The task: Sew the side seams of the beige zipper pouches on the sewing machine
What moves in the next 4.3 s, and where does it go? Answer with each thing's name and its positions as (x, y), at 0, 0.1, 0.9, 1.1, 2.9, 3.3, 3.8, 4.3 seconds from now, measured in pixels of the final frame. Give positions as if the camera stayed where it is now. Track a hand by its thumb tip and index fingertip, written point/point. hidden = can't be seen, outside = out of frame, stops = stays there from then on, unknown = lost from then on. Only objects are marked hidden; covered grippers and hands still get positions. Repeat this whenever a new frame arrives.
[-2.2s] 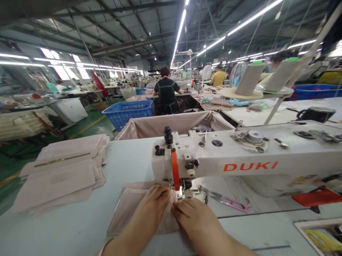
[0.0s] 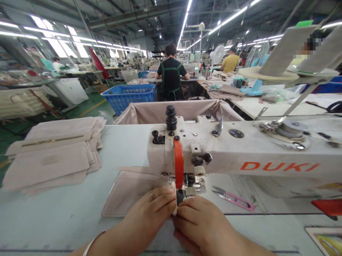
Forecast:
beige zipper pouch: (140, 195) (140, 190) (142, 180) (142, 180) (140, 213) (149, 217) (153, 210) (153, 221)
left hand: (165, 210)/(180, 205) (166, 205)/(179, 201) (171, 203)/(179, 202) (171, 202)/(179, 205) unknown
right hand: (176, 229)/(172, 226) (176, 224)/(172, 221) (180, 220)/(172, 219) (181, 221)/(172, 220) (181, 209)/(170, 199) (180, 218)/(172, 209) (179, 232)/(176, 227) outside

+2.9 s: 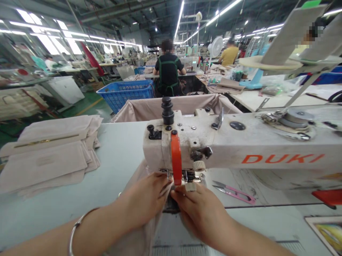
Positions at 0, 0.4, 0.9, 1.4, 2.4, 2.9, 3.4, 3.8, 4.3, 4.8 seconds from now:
beige zipper pouch: (140, 210) (149, 213) (153, 207) (153, 218) (154, 196) (154, 186) (152, 172) (149, 161) (148, 161) (135, 207)
right hand: (182, 205)/(170, 195) (181, 213)/(173, 204) (180, 227)/(177, 223) outside unknown

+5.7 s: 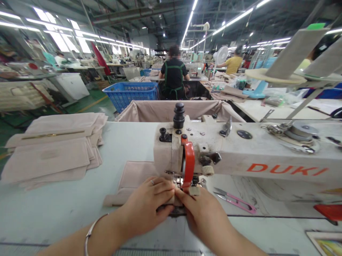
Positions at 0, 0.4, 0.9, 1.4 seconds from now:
beige zipper pouch: (139, 186) (142, 171) (140, 179) (143, 171)
left hand: (174, 202)/(178, 198) (167, 194)/(172, 190) (173, 195)/(178, 198) (170, 183)/(175, 186)
right hand: (189, 204)/(173, 191) (195, 193)/(189, 193) (183, 199)/(177, 202) (186, 189)/(176, 186)

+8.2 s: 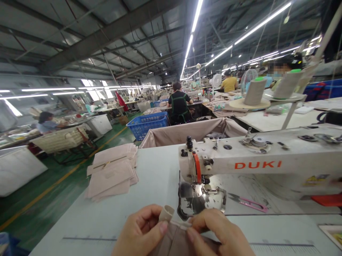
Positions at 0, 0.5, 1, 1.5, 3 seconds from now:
beige zipper pouch: (174, 238) (166, 245) (171, 200) stops
metal swing-away seam guide: (221, 196) (221, 196) (221, 196) (221, 196) (210, 198)
left hand: (168, 222)/(169, 219) (176, 230)/(173, 231) (191, 184)/(192, 183) (187, 196)/(198, 193) (185, 213)/(198, 204)

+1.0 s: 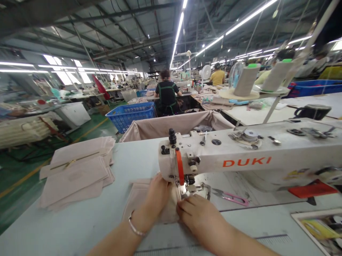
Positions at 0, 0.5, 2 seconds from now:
metal swing-away seam guide: (206, 191) (206, 191) (194, 195)
left hand: (175, 182)/(176, 181) (170, 196)/(182, 191) (166, 216)/(181, 205)
right hand: (182, 213)/(177, 211) (184, 217)/(177, 214) (200, 201)/(195, 197)

